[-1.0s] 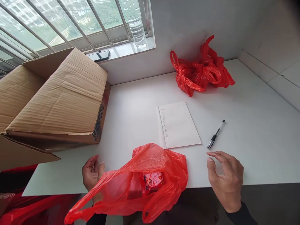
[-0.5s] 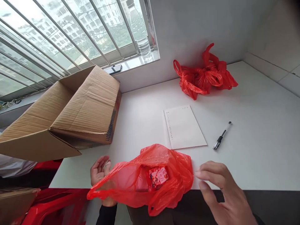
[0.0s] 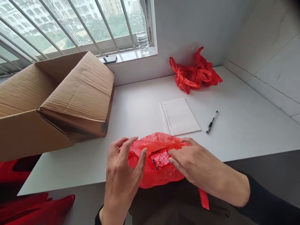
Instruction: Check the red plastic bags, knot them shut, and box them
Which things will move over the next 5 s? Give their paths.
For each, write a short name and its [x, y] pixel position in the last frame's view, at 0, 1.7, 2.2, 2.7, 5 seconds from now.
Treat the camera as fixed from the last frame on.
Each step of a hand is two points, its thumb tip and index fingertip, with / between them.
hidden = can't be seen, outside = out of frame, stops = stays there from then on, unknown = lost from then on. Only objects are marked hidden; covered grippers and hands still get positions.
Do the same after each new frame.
red plastic bag with snack packets: [157, 161] [153, 157] [153, 155] [152, 157] [155, 159]
left hand: [143, 149]/[138, 139] [139, 146]/[142, 148] [132, 147]/[136, 149] [129, 149]/[131, 150] [128, 147]/[130, 147]

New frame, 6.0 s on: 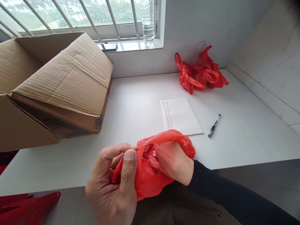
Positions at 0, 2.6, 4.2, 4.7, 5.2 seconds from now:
red plastic bag with snack packets: [155, 164] [160, 168] [159, 168] [159, 169] [157, 170]
left hand: [132, 150]/[135, 154] [141, 153]/[145, 158] [134, 156]/[138, 160] [134, 154]/[139, 159] [134, 154]/[137, 158]

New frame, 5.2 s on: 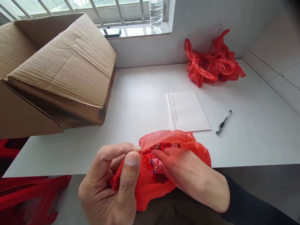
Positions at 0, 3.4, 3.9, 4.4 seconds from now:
red plastic bag with snack packets: [160, 166] [171, 152] [179, 166] [165, 164]
right hand: [166, 164]/[158, 165] [227, 163]/[208, 144] [195, 182]/[192, 136] [202, 150]/[188, 139]

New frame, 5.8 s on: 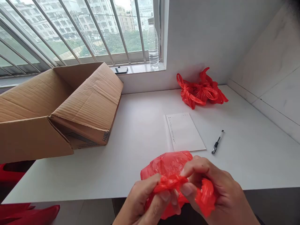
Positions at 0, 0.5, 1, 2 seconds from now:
red plastic bag with snack packets: [168, 180] [174, 179] [175, 189] [169, 181]
right hand: [181, 187]/[185, 179] [157, 218]/[154, 183] [186, 178]/[178, 173] [169, 156]/[166, 164]

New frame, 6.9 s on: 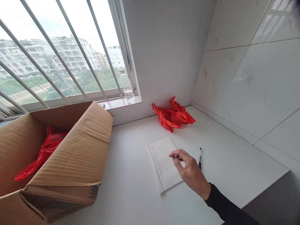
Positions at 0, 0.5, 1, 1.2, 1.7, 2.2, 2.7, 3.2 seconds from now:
small red plastic bag: [165, 120] [165, 120] [145, 200] outside outside [156, 218] [154, 223] [154, 224]
right hand: [176, 166]/[170, 167] [163, 126]/[164, 121] [178, 194]/[166, 185] [186, 209]/[178, 207] [178, 212]/[174, 208] [189, 202]/[188, 202] [179, 216]/[176, 216] [180, 221]/[176, 216]

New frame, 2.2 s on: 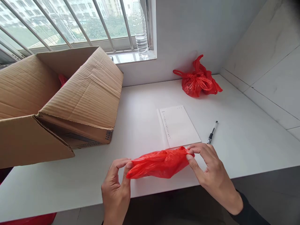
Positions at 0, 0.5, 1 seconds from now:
left hand: [132, 165]/[134, 164] [144, 172]/[146, 170] [139, 173]/[144, 165]
right hand: [190, 158]/[189, 158] [179, 165]/[176, 165] [181, 169]/[176, 165]

